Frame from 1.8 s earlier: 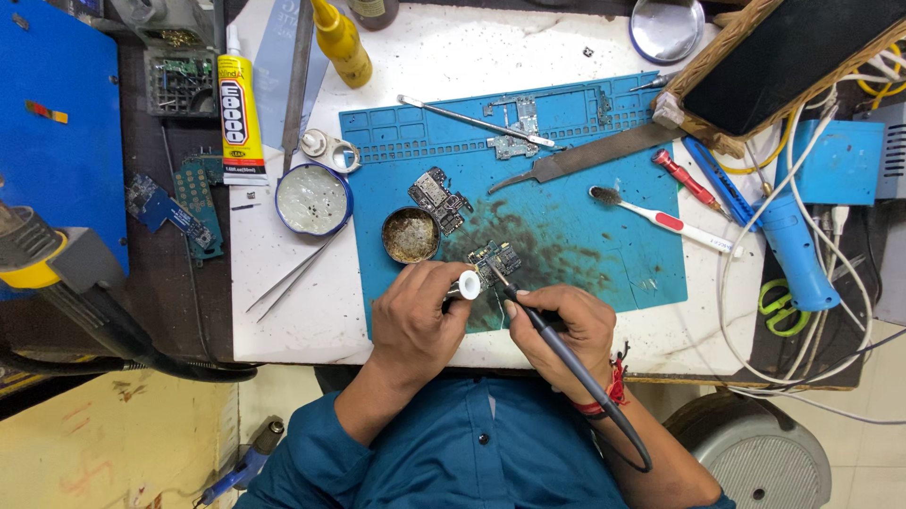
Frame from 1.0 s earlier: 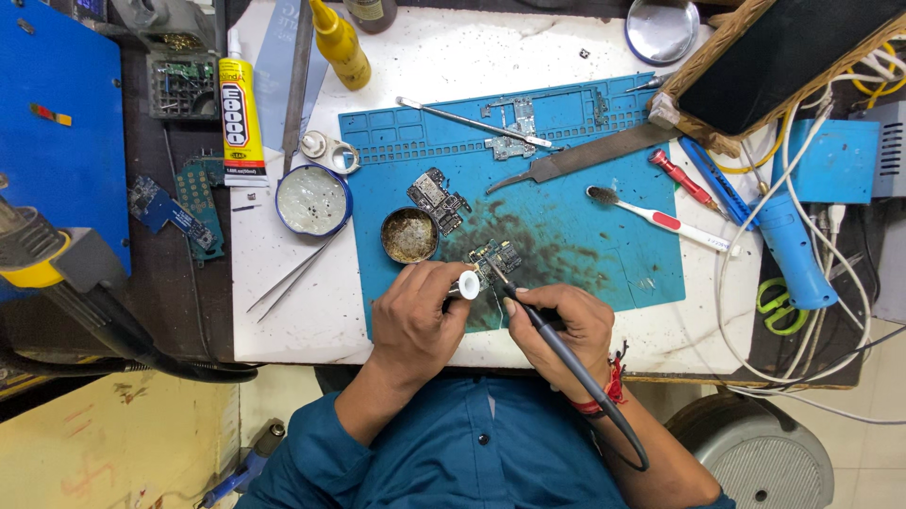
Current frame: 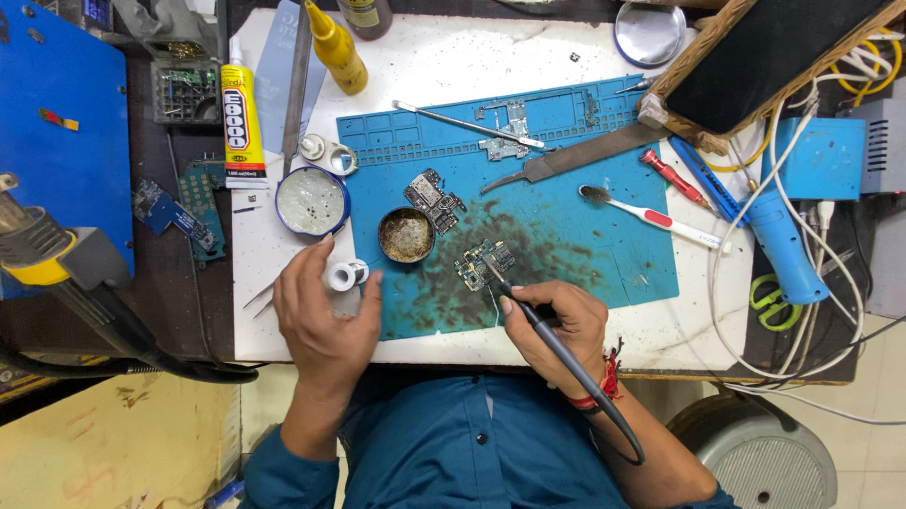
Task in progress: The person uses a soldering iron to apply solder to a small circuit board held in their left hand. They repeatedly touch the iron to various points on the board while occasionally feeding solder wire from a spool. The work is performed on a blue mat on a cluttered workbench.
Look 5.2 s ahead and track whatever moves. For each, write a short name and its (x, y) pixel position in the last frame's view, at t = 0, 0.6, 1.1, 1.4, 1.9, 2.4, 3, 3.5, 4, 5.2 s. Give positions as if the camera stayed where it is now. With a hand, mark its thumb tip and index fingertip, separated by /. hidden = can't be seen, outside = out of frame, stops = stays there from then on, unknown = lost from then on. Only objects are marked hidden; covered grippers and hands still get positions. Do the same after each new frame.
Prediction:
left hand: (372, 278)/(327, 244) (478, 299)/(459, 253) stops

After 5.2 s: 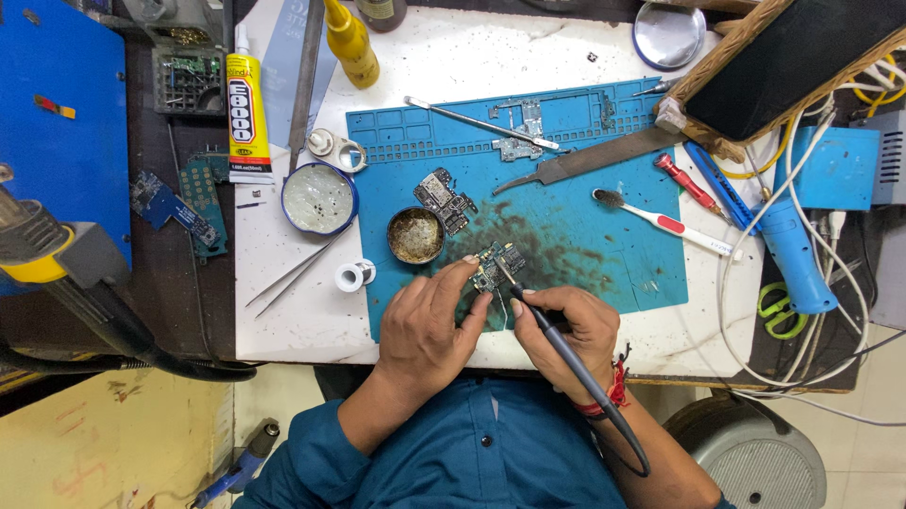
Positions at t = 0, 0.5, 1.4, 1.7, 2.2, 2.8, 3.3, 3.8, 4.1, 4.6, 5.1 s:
dark grey soldering iron: (559, 345) (558, 345) (558, 343) (565, 339) (563, 341) (565, 339) (564, 338) (563, 340) (565, 340) (564, 341) (598, 326)
right hand: (517, 305)/(527, 297) (516, 305)/(527, 296) (518, 304)/(528, 294) (526, 298)/(537, 288) (524, 299)/(534, 291) (523, 299)/(534, 289) (525, 300)/(534, 289) (524, 300)/(532, 291) (523, 301)/(533, 291) (523, 302)/(533, 292) (551, 280)/(560, 273)

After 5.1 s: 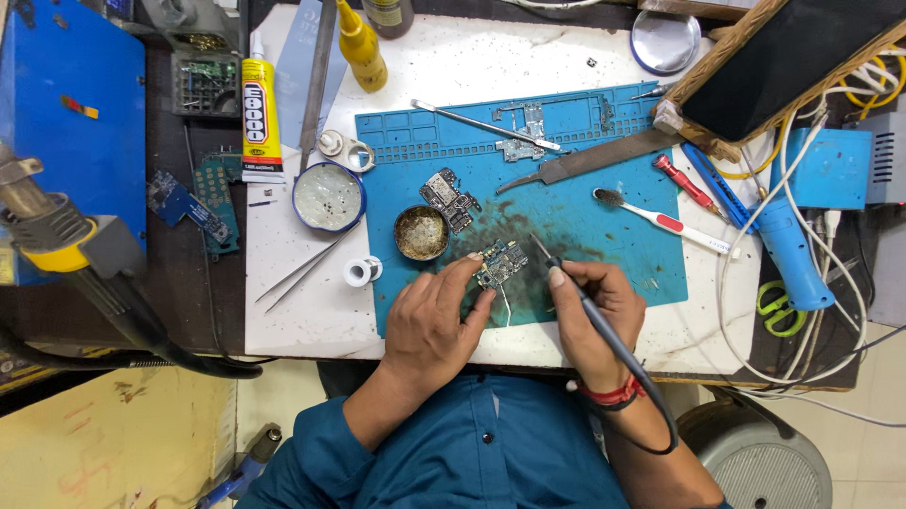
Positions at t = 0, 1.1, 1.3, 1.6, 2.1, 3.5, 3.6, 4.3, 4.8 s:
dark grey soldering iron: (599, 321) (584, 333) (581, 334) (579, 331) (580, 332) (579, 331) (580, 330) (579, 333) (593, 330)
right hand: (553, 277)/(561, 269) (534, 300)/(545, 293) (531, 300)/(541, 295) (530, 299)/(539, 293) (530, 299)/(540, 294) (530, 298)/(539, 292) (530, 298)/(539, 292) (528, 300)/(535, 293) (538, 298)/(548, 289)

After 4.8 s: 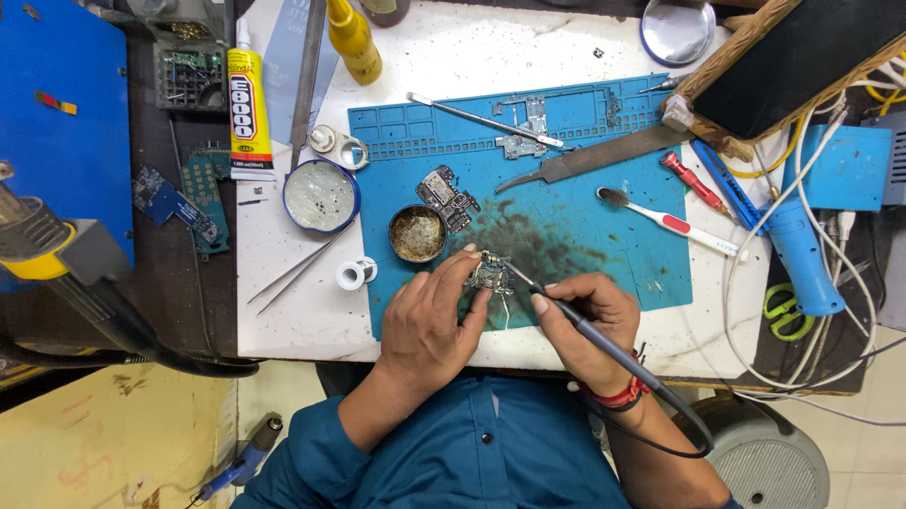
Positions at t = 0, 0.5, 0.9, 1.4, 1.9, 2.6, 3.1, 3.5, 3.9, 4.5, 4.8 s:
left hand: (484, 296)/(474, 253) (507, 304)/(476, 241) (496, 298)/(478, 236) stops

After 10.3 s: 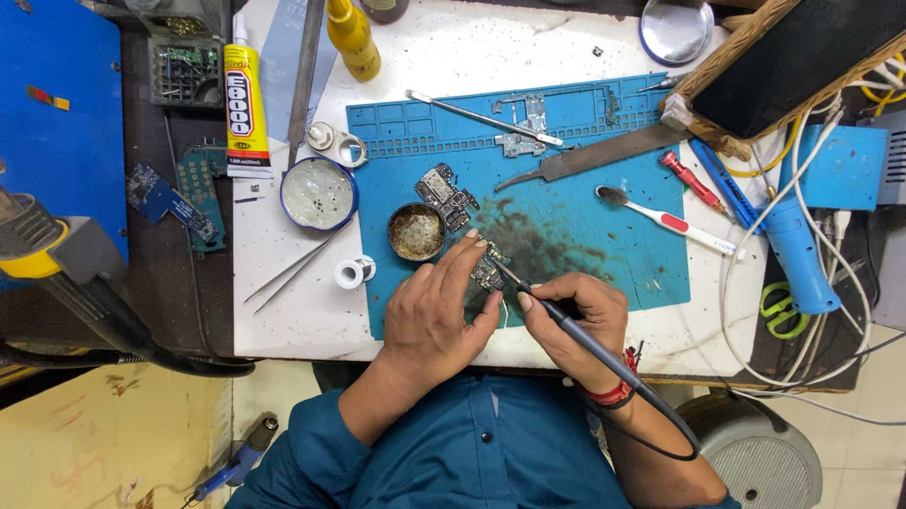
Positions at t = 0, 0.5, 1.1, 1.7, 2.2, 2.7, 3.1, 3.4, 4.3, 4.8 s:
dark grey soldering iron: (573, 329) (573, 329) (572, 328) (589, 329) (626, 333) (629, 381) (638, 388) (627, 400) (595, 356) (576, 361)
small circuit board with white wire: (488, 269) (488, 269) (489, 269) (491, 267) (497, 279) (512, 282) (511, 299) (501, 307) (504, 292) (508, 284)
left hand: (495, 298)/(478, 242) (495, 297)/(478, 242) (495, 298)/(479, 241) (495, 297)/(480, 243) (472, 303)/(482, 248) (492, 312)/(486, 271) (499, 331)/(491, 282) (491, 335)/(485, 278) (508, 321)/(497, 250) (505, 323)/(489, 262)
right hand: (526, 296)/(536, 291) (526, 295)/(537, 291) (525, 296)/(535, 291) (535, 295)/(545, 287) (574, 278)/(580, 275) (585, 325)/(599, 317) (593, 342)/(604, 336) (577, 343)/(583, 337) (556, 315)/(568, 304) (534, 327)/(546, 322)

